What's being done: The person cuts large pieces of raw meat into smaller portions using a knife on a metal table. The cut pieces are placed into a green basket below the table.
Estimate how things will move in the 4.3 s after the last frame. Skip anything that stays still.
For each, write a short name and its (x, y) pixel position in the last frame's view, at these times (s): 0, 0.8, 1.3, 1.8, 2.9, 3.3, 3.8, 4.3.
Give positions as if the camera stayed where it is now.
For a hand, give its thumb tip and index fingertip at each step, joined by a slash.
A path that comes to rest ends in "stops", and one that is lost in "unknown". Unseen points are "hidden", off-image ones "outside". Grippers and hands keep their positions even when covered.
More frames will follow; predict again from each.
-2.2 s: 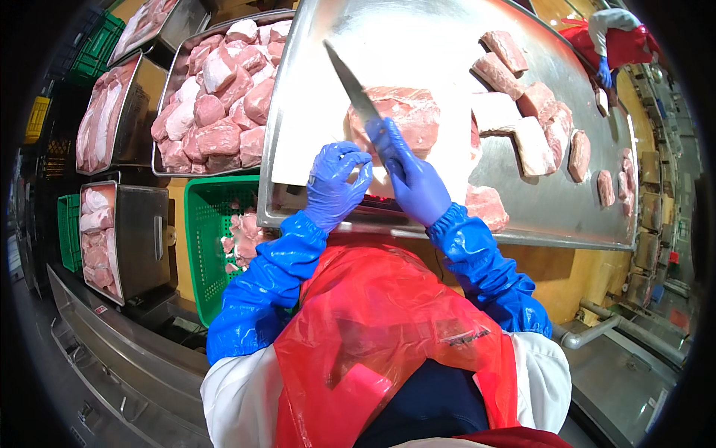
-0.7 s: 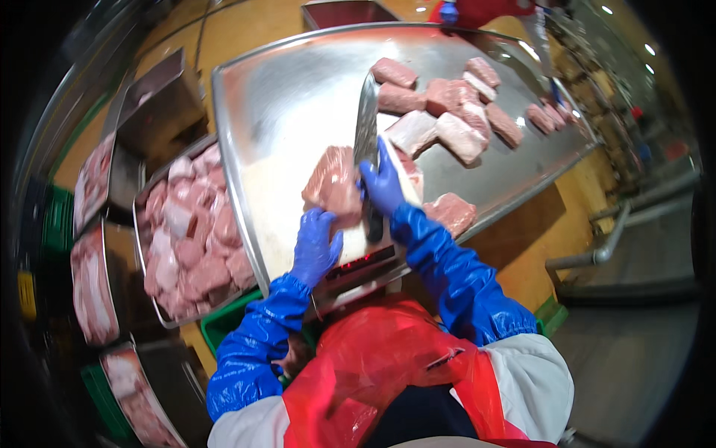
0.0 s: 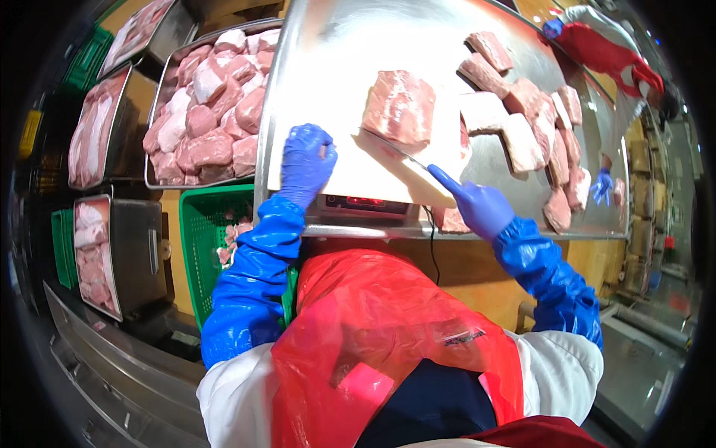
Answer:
large kitchen knife: (412, 162) (405, 157) (364, 121) (281, 136) (509, 140) (498, 116) (290, 100) (471, 131)
marbled pork loin chunk: (399, 109) (384, 110) (376, 109) (376, 109) (376, 109) (376, 109) (195, 177) hidden
thin pork slice: hidden hidden (332, 86) (212, 200) hidden hidden hidden hidden
left hand: (331, 150)/(328, 142) (407, 106)/(405, 73) (274, 123)/(277, 121) (224, 197)/(211, 186) (245, 102)/(251, 80) (259, 137)/(260, 121) (196, 187)/(210, 167) (189, 91)/(197, 85)
right hand: (463, 199)/(433, 166) (450, 188)/(425, 161) (387, 173)/(383, 123) (310, 171)/(303, 122) (512, 122)/(502, 126) (492, 122)/(479, 116) (293, 130)/(287, 127) (453, 155)/(449, 160)

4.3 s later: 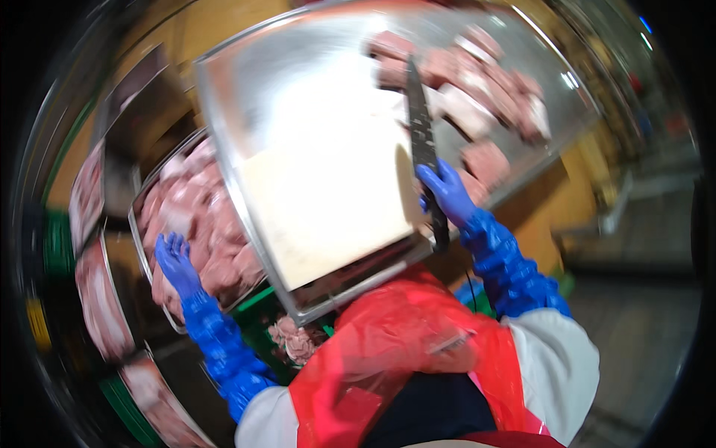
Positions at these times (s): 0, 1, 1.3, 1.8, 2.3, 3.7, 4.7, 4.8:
large kitchen knife: (423, 140) (433, 134) (431, 143) (449, 132) (404, 171) (343, 148) (423, 231) (433, 226)
rectangular pink pork chunk: (484, 162) (409, 155) (359, 187) stops
left hand: (167, 238)/(169, 229) (395, 152)/(371, 127) (256, 218)/(243, 200) (246, 257)/(231, 232) (280, 229)/(275, 211) (306, 329)/(300, 325) (348, 256)/(344, 253) (358, 244)/(353, 239)
right hand: (421, 171)/(420, 175) (428, 155)/(419, 153) (419, 159)/(418, 170) (435, 104)/(422, 105) (413, 210)/(408, 206) (375, 174)/(355, 138) (463, 237)/(437, 222) (477, 233)/(453, 214)

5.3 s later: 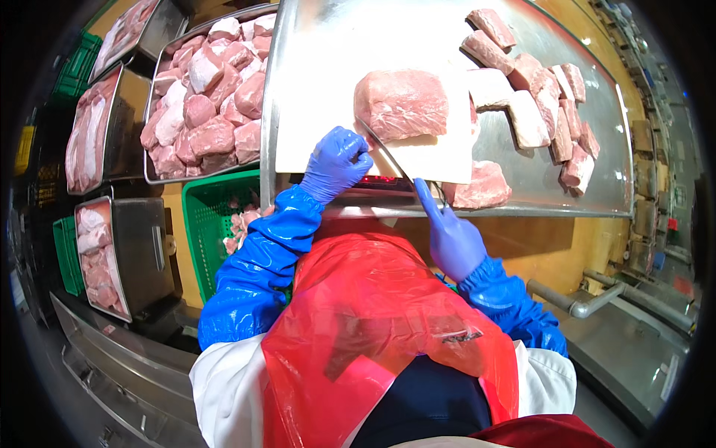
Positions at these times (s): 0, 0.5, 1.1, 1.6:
large kitchen knife: (398, 168) (404, 160) (481, 73) (432, 104)
rectangular pink pork chunk: (402, 105) (402, 105) (402, 105) (374, 101)
small pork sliver: (364, 146) (327, 114) hidden hidden
left hand: (365, 155)/(362, 152) (319, 109)/(311, 113) (253, 192)/(246, 186) (378, 64)/(376, 47)
right hand: (433, 220)/(415, 173) (436, 221)/(423, 169) (478, 90)/(484, 62) (417, 126)/(443, 100)

